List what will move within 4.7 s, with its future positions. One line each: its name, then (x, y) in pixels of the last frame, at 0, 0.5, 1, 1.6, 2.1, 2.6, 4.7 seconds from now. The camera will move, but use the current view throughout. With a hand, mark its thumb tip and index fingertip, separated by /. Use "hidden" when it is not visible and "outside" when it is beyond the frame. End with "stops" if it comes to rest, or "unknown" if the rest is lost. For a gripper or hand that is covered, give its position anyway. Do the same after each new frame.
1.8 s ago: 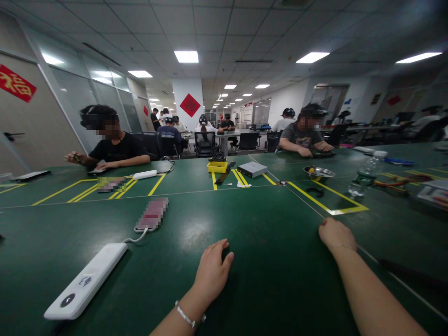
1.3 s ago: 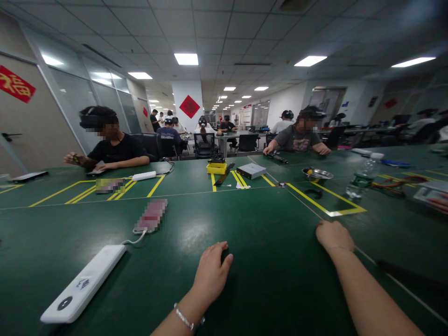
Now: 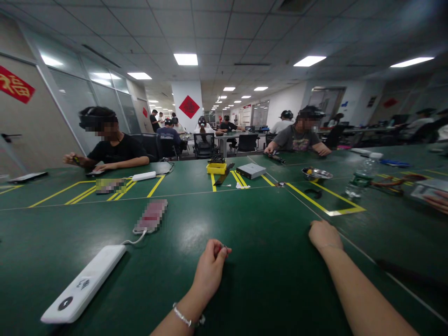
left hand: (225, 248)/(223, 250) (226, 251)/(225, 250) (229, 253)/(230, 250) (226, 249)/(230, 251) (228, 260)/(231, 251) (227, 257)/(230, 253) (223, 260)/(224, 246)
right hand: (315, 229)/(310, 229) (257, 237)/(255, 236) (242, 251)/(243, 246) (241, 240)/(239, 242) (239, 244)/(238, 242) (230, 248)/(229, 246) unknown

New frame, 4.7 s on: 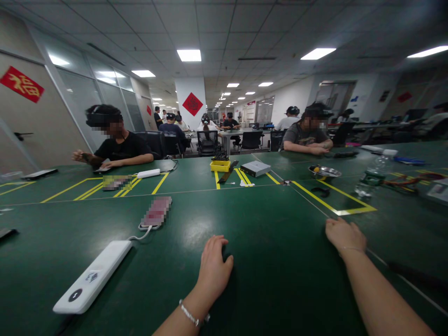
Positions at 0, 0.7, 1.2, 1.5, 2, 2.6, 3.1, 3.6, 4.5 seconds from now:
small dark red and metal push-button switch: hidden (328, 228) hidden hidden hidden hidden (225, 232) (233, 239) (231, 237)
small orange-red button cap: hidden (324, 224) (324, 224) (324, 224) (324, 224) (324, 224) hidden hidden (237, 226)
left hand: (227, 258)/(228, 244) (232, 261)/(231, 244) (237, 263)/(232, 244) (238, 258)/(234, 246) (232, 250)/(233, 232) (236, 246)/(237, 246) (229, 234)/(230, 231) (235, 240)/(233, 235) (231, 236)/(231, 235)

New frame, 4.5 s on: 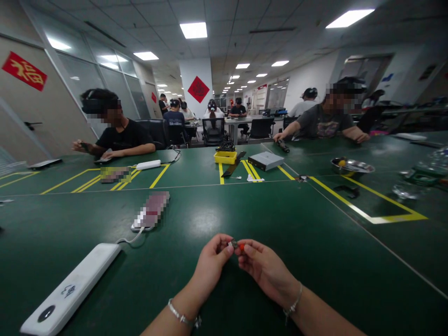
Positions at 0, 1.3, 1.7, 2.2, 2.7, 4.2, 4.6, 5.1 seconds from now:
small orange-red button cap: (241, 247) hidden (242, 246) (248, 247) (255, 248) (245, 243) (241, 247) (236, 247)
left hand: (234, 247)/(234, 245) (234, 247)/(235, 249) (235, 252)/(234, 246) (238, 253)/(232, 251) (240, 259)/(228, 256) (236, 253)/(242, 247) (238, 255)/(242, 254) (235, 252)/(237, 252)
right hand: (244, 246)/(241, 246) (244, 251)/(246, 246) (245, 244)/(241, 246) (250, 248)/(252, 246) (261, 238)/(255, 253) (247, 247)/(246, 240) (241, 249)/(240, 244) (242, 257)/(233, 243)

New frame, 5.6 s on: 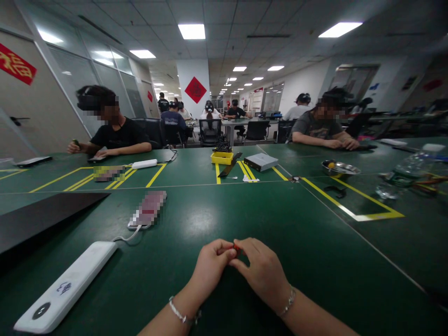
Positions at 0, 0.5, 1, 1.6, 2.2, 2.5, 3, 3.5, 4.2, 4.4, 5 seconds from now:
small dark red and metal push-button switch: (250, 235) (268, 227) (338, 228) (334, 229) (334, 229) (334, 223) (237, 248) (229, 243) (225, 246) (231, 248) (233, 250)
small orange-red button cap: (235, 247) (271, 227) (342, 228) (342, 232) (342, 232) (342, 232) (342, 232) (313, 237) (264, 245) (244, 249) (239, 245)
left hand: (235, 251)/(236, 253) (236, 251)/(241, 243) (229, 255)/(232, 237) (236, 258)/(237, 239) unknown
right hand: (234, 257)/(234, 246) (270, 230)/(270, 224) (331, 226)/(338, 227) (242, 257)/(235, 239) (337, 232)/(327, 226) (334, 224)/(331, 222) (247, 248)/(242, 247) (312, 221)/(315, 212) (257, 237)/(256, 235) (243, 250)/(244, 245) (240, 246)/(234, 244)

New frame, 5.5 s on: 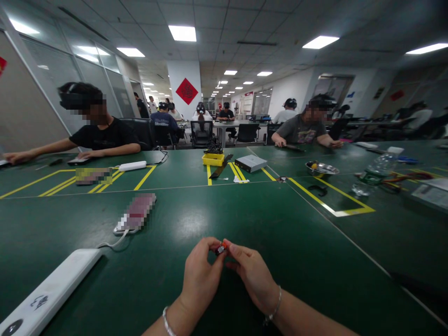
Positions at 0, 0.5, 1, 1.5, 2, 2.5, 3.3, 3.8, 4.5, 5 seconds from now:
small dark red and metal push-button switch: (221, 249) (220, 248) (221, 248) (307, 216) (312, 221) (318, 226) hidden hidden (218, 239) (216, 244)
small orange-red button cap: (225, 244) (225, 244) (226, 244) (265, 236) (295, 230) (320, 225) (320, 225) (320, 225) (272, 235) (228, 244)
left hand: (221, 251)/(220, 248) (220, 251)/(219, 246) (222, 252)/(222, 247) (218, 248)/(216, 230) (219, 250)/(217, 233) (223, 254)/(226, 240) (223, 256)/(227, 243) (227, 251)/(229, 250) (219, 241)/(220, 242) (220, 247)/(218, 242)
right hand: (231, 245)/(220, 244) (231, 246)/(220, 247) (228, 249)/(221, 246) (307, 214)/(305, 216) (311, 214)/(309, 210) (255, 240)/(246, 226) (316, 221)/(311, 219) (233, 253)/(226, 250) (306, 224)/(298, 224) (229, 234)/(230, 235)

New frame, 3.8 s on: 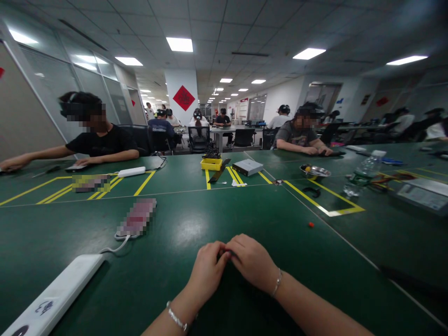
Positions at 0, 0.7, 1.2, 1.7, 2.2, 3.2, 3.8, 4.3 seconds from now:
small dark red and metal push-button switch: hidden (219, 240) (216, 245) (221, 240) (223, 244) (232, 237) (278, 230) (312, 226)
small orange-red button cap: (311, 224) (268, 234) (229, 242) (228, 240) (228, 239) (234, 234) (282, 228) (314, 224)
left hand: (227, 252)/(229, 251) (219, 242)/(220, 243) (220, 248)/(218, 244) (220, 243)/(221, 243) (220, 249)/(222, 244) (221, 249)/(220, 235) (218, 250)/(215, 235) (220, 253)/(218, 233)
right hand: (233, 254)/(226, 251) (301, 225)/(294, 225) (229, 235)/(230, 236) (230, 247)/(229, 239) (228, 245)/(227, 239) (237, 231)/(235, 229) (316, 223)/(313, 225) (251, 229)/(246, 216)

